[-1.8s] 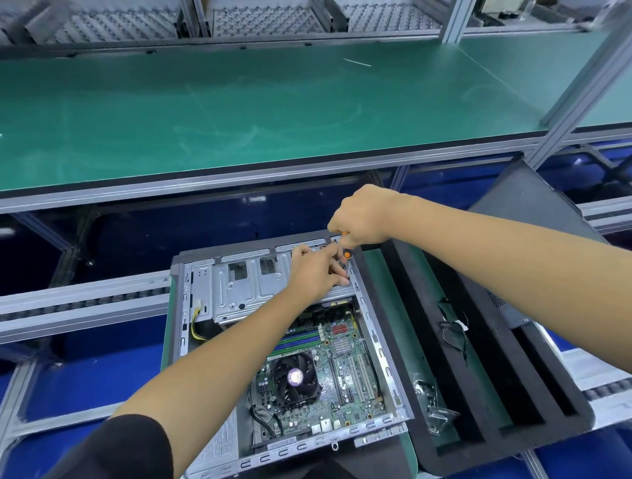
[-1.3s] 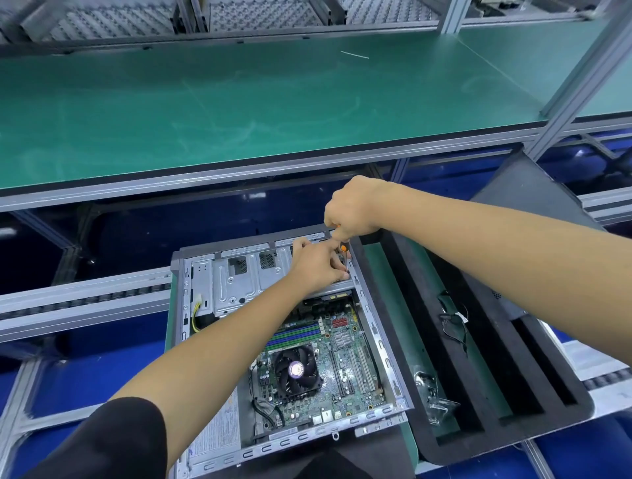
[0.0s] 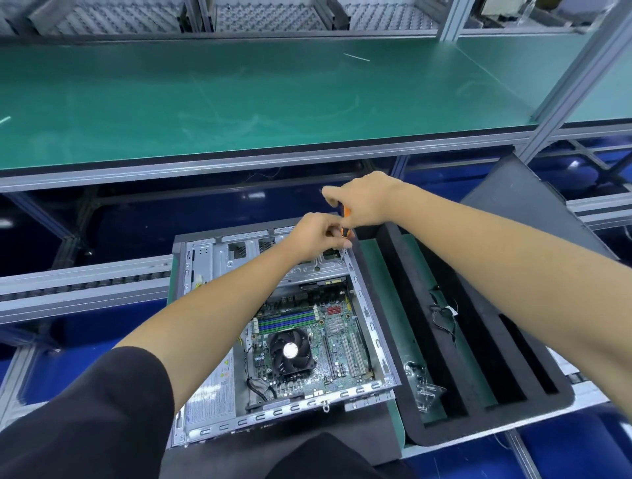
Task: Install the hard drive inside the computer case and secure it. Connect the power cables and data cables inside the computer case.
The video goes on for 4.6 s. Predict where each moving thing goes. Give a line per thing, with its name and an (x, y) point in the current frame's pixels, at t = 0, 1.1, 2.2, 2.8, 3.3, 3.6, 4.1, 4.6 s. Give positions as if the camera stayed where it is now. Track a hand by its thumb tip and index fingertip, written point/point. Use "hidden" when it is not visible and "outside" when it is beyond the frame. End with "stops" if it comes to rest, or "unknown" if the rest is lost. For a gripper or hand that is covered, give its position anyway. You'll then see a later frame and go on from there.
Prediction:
orange and black screwdriver: (348, 219) (345, 220) (343, 222) (342, 223) (364, 216) (376, 260) (284, 343) outside
left hand: (350, 248)/(348, 239) (349, 240)/(345, 227) (343, 240)/(345, 233) (345, 248)/(348, 228) (368, 246)/(361, 231) (374, 266)/(373, 258) (280, 365)/(271, 352) outside
right hand: (341, 216)/(343, 206) (346, 223)/(342, 213) (344, 221)/(329, 217) (346, 219)/(336, 218) (360, 223)/(359, 208) (405, 254)/(405, 260) (317, 355)/(315, 336) (228, 434)/(235, 402)

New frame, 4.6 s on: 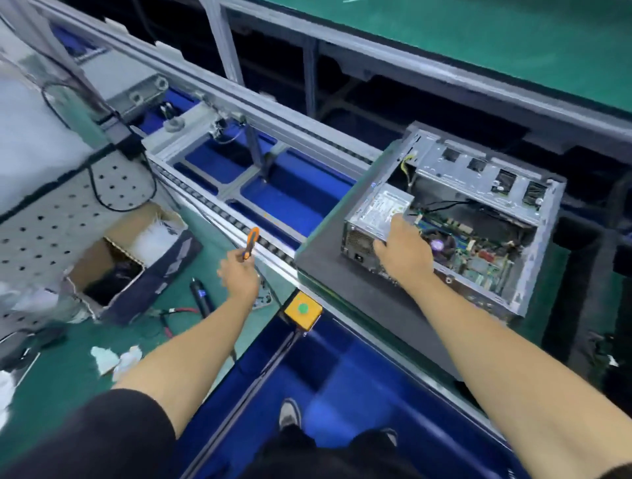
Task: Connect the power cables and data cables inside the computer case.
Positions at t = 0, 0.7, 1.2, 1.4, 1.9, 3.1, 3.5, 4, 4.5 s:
orange and black screwdriver: (250, 246) (209, 279) hidden hidden hidden hidden hidden hidden hidden
black cable with white label: (606, 358) (606, 358) (606, 358) (606, 358) (591, 352) (531, 160) (484, 160) (479, 159) (482, 169)
left hand: (247, 260)/(245, 256) (215, 291)/(207, 285) (454, 217)/(450, 214) (549, 262)/(545, 257) (586, 286)/(583, 285) (522, 155)/(476, 154) (434, 166)/(435, 158) (438, 146)/(438, 144) (468, 178)/(472, 161)
right hand: (378, 241)/(392, 231) (382, 244)/(397, 239) (458, 230)/(465, 233) (595, 273)/(589, 276) (598, 346)/(608, 344) (579, 135)/(536, 128) (528, 166)/(541, 166) (527, 201)/(514, 201) (505, 144)/(500, 150)

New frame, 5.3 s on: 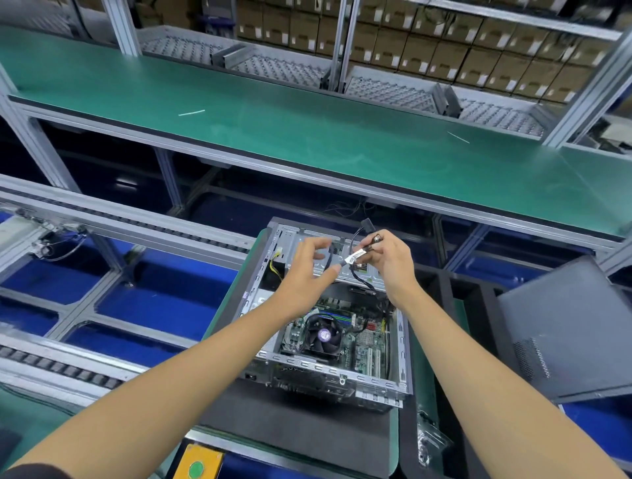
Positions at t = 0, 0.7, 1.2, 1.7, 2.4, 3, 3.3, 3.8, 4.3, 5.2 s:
black cable with white label: (354, 259) (371, 260) (371, 294) (373, 324) (381, 333) (381, 338) (385, 341) (392, 337) (396, 336) (402, 329)
left hand: (339, 265)/(334, 247) (366, 255)/(365, 262) (367, 271)/(371, 282) (359, 302)/(368, 310) (372, 297)/(383, 300) (372, 295)/(380, 303) (368, 312)/(378, 311) (390, 305)/(381, 305) (386, 303)/(390, 318) (378, 293)/(381, 307)
right hand: (372, 251)/(361, 247) (383, 252)/(375, 248) (380, 277)/(381, 276) (374, 293)/(381, 305) (398, 283)/(381, 278) (397, 283)/(382, 277) (397, 284)/(381, 277) (397, 281)/(383, 278) (401, 286)/(385, 277) (404, 292)/(388, 276)

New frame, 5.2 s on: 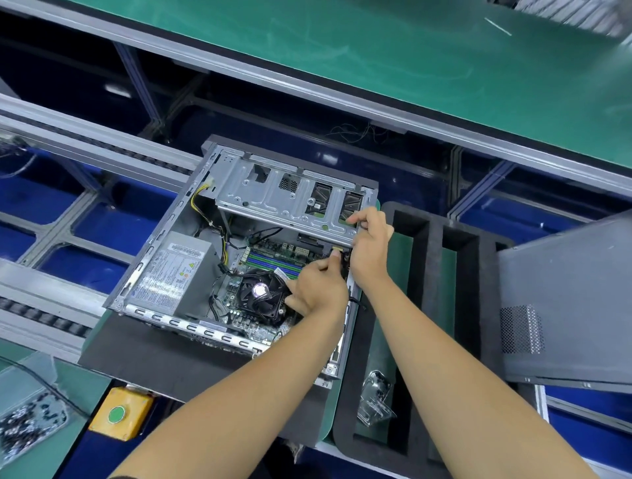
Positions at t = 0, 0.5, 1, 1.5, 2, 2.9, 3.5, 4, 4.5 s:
left hand: (332, 247)/(336, 263) (329, 246)/(340, 264) (340, 261)/(327, 260) (340, 258)/(331, 264) (336, 256)/(330, 269) (342, 257)/(338, 254) (333, 259)/(337, 262) (326, 266)/(335, 263) (329, 264)/(335, 264)

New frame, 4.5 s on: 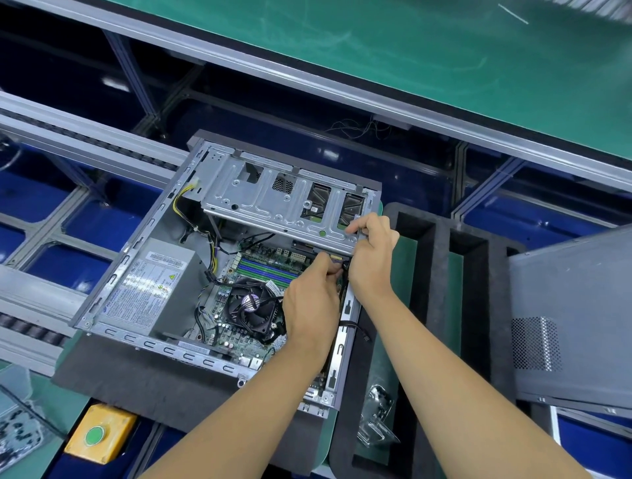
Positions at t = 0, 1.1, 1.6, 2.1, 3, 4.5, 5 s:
black cable with white label: (347, 323) (343, 316) (317, 318) (302, 311) (299, 309) (322, 319) (273, 288)
left hand: (326, 275)/(333, 276) (340, 263)/(328, 248) (344, 273)/(335, 246) (328, 272)/(339, 242) (330, 261)/(339, 236) (336, 338)/(322, 324) (276, 253)/(279, 266)
right hand: (369, 255)/(348, 234) (368, 253)/(347, 234) (366, 254)/(347, 235) (340, 267)/(331, 234) (337, 264)/(346, 241) (338, 253)/(346, 242) (338, 232)/(336, 238)

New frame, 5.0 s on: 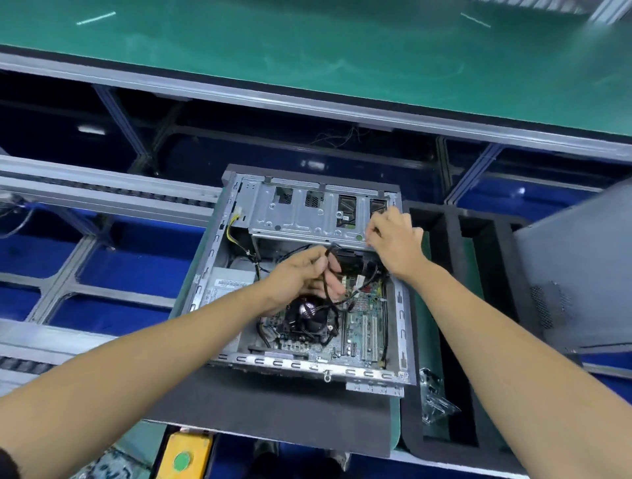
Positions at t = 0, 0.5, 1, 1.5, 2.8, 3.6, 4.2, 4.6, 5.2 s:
black cable with white label: (333, 291) (339, 290) (345, 296) (337, 299) (361, 270) (362, 266) stops
left hand: (330, 260)/(334, 272) (344, 249)/(360, 263) (345, 311)/(352, 319) (364, 359)/(348, 349) (365, 296)/(349, 291) (361, 285)/(348, 281) (361, 284)/(364, 278) (355, 279)/(362, 269) (362, 279)/(373, 270)

